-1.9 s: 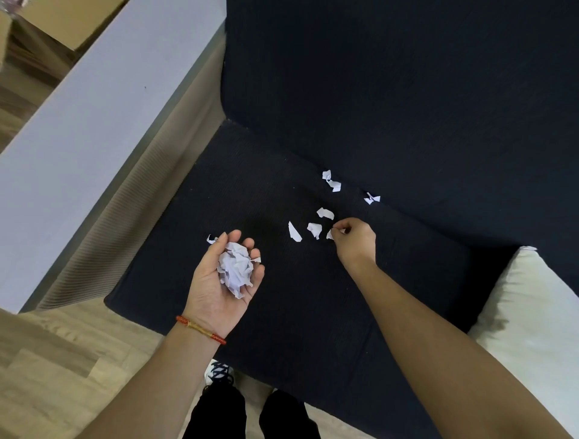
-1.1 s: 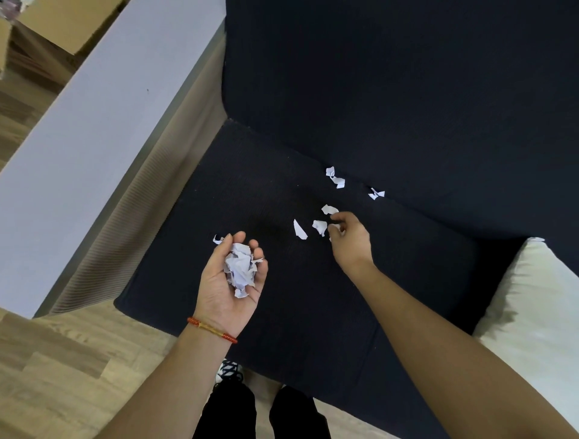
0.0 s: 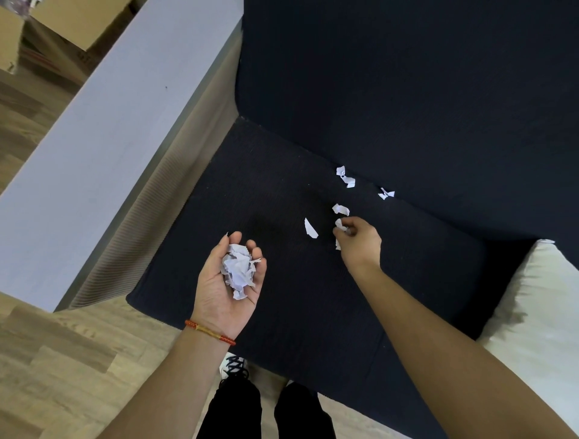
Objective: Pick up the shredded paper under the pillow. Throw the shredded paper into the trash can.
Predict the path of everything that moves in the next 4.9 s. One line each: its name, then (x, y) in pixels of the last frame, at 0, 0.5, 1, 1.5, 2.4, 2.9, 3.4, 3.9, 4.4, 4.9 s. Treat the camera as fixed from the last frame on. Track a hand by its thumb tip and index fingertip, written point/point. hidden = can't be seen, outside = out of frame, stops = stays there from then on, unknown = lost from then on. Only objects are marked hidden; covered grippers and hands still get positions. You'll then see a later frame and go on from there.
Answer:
handful of shredded white paper: (239, 270) (224, 277) (202, 279) (196, 280) (178, 267) hidden hidden hidden outside (43, 150)
small white paper scrap: (337, 244) (311, 244) (310, 247) (296, 248) hidden hidden hidden hidden hidden hidden
long white paper scrap: (310, 229) (310, 224) (310, 226) (298, 226) (195, 221) hidden hidden hidden hidden hidden
left hand: (230, 237)/(243, 236) (214, 244)/(226, 243) (190, 246)/(201, 244) (187, 248)/(196, 248) (138, 223)/(184, 207) unknown
right hand: (341, 229)/(339, 226) (310, 222)/(308, 230) (311, 230)/(311, 232) (301, 233)/(299, 232) (187, 248)/(168, 226) unknown

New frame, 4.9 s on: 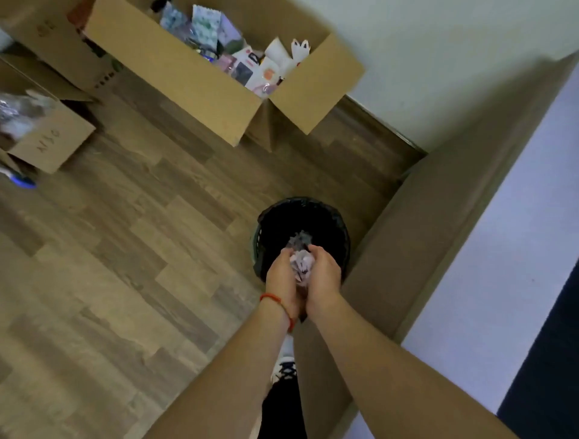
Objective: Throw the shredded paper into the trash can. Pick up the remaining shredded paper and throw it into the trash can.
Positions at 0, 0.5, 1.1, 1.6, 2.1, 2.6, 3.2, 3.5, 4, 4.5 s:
handful of shredded white paper: (301, 266) (306, 251) hidden hidden hidden hidden hidden hidden hidden hidden
curled white paper scrap: (487, 410) (487, 410) (487, 410) (487, 410) (487, 410) (490, 404) (546, 396) outside outside (576, 385)
left hand: (296, 250)/(312, 256) (298, 239)/(300, 239) (531, 251)/(545, 236) outside (534, 416)/(542, 406) (499, 412)/(496, 396) (551, 405)/(560, 393) outside outside outside
right hand: (310, 250)/(300, 248) (327, 252)/(317, 248) outside outside outside outside outside outside outside outside

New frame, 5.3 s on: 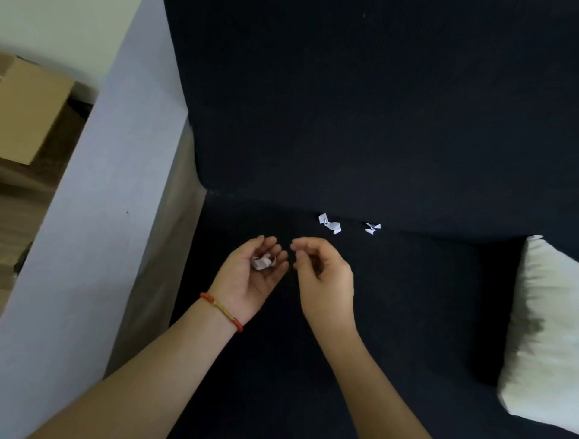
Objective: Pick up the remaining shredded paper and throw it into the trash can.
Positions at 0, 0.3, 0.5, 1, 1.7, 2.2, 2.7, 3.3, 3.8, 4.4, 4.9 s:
curled white paper scrap: (266, 262) (241, 252) (230, 236) (216, 228) (257, 264) hidden hidden hidden hidden hidden hidden
folded white paper scrap: (260, 263) (233, 253) (223, 236) (207, 228) (252, 265) hidden hidden hidden hidden hidden hidden
twisted white paper scrap: (329, 224) (329, 224) (329, 224) (323, 227) (310, 235) (275, 255) hidden hidden hidden hidden hidden
crumpled white paper scrap: (373, 228) (373, 228) (373, 228) (373, 228) (373, 228) (373, 228) (373, 228) hidden hidden hidden (383, 261)
left hand: (267, 239)/(277, 242) (242, 228)/(253, 230) (232, 211)/(244, 215) (214, 203)/(229, 206) (255, 241)/(268, 242) (263, 222)/(283, 228) (279, 245)/(294, 249) (274, 234)/(290, 236) (269, 253)/(277, 248) (266, 250)/(284, 251) (299, 253)/(313, 251)
right hand: (303, 255)/(295, 241) (348, 233)/(342, 226) (340, 225)/(336, 212) (325, 232)/(318, 218) (304, 240)/(307, 226) (272, 263)/(270, 241) (328, 257)/(324, 246) (381, 241)/(376, 219) (369, 234)/(368, 220) (386, 241)/(373, 231) (385, 262)/(389, 249)

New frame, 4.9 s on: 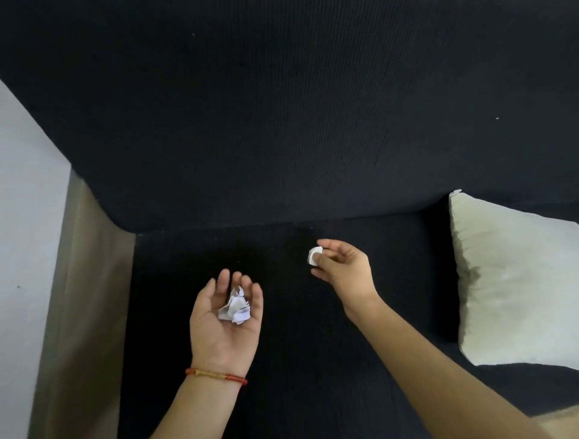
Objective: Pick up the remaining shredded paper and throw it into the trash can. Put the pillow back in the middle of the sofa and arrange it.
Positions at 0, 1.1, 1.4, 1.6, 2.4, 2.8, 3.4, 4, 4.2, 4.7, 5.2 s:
left hand: (219, 275)/(231, 270) outside/(41, 295) outside outside outside outside unknown
right hand: (316, 257)/(318, 244) (53, 324)/(8, 324) outside outside outside outside unknown

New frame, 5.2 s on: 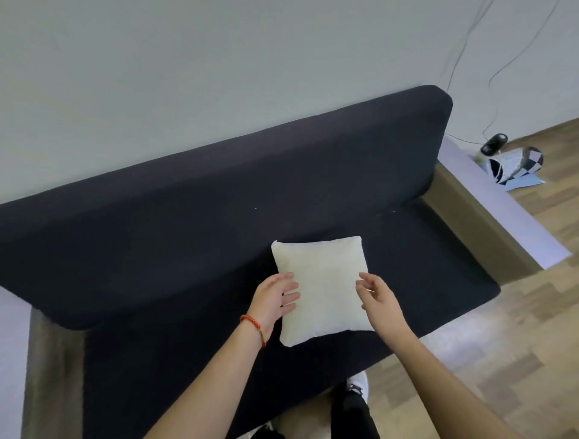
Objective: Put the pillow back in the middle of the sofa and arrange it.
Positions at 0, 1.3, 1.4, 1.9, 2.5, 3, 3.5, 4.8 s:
white square pillow: (324, 289) (328, 285) (329, 285) (306, 272) (282, 244) stops
tiny white paper bit: hidden hidden hidden hidden hidden (316, 269) (316, 269) (315, 282)
left hand: (290, 280)/(294, 276) (299, 270)/(289, 276) (299, 271)/(291, 277) (275, 273)/(268, 271) (253, 252)/(239, 253) (250, 252)/(243, 252) (252, 248)/(240, 252) (240, 304)/(241, 304)
right hand: (358, 284)/(359, 274) (355, 261)/(360, 268) (356, 260)/(361, 266) (335, 241)/(338, 242) (312, 220)/(318, 219) (306, 220)/(312, 218) (312, 219)/(311, 221) (321, 285)/(320, 290)

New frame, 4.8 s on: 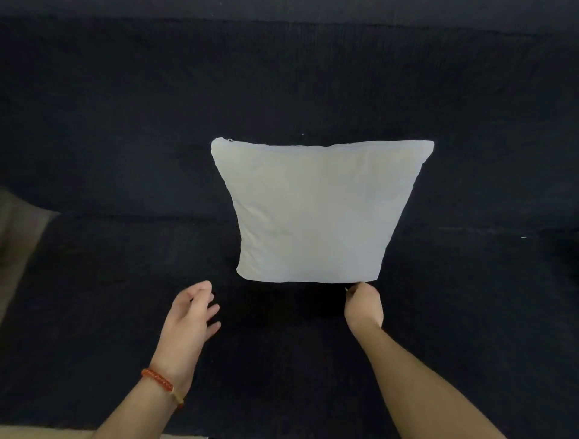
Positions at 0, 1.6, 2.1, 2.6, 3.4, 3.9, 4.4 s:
tiny white paper bit: (347, 290) outside outside hidden hidden hidden hidden
left hand: (205, 284)/(210, 282) outside outside outside outside (274, 224)/(251, 213) (297, 195)/(284, 213)
right hand: (354, 296)/(349, 303) outside outside outside (143, 269)/(131, 266) (359, 212)/(396, 208) (326, 211)/(365, 191)

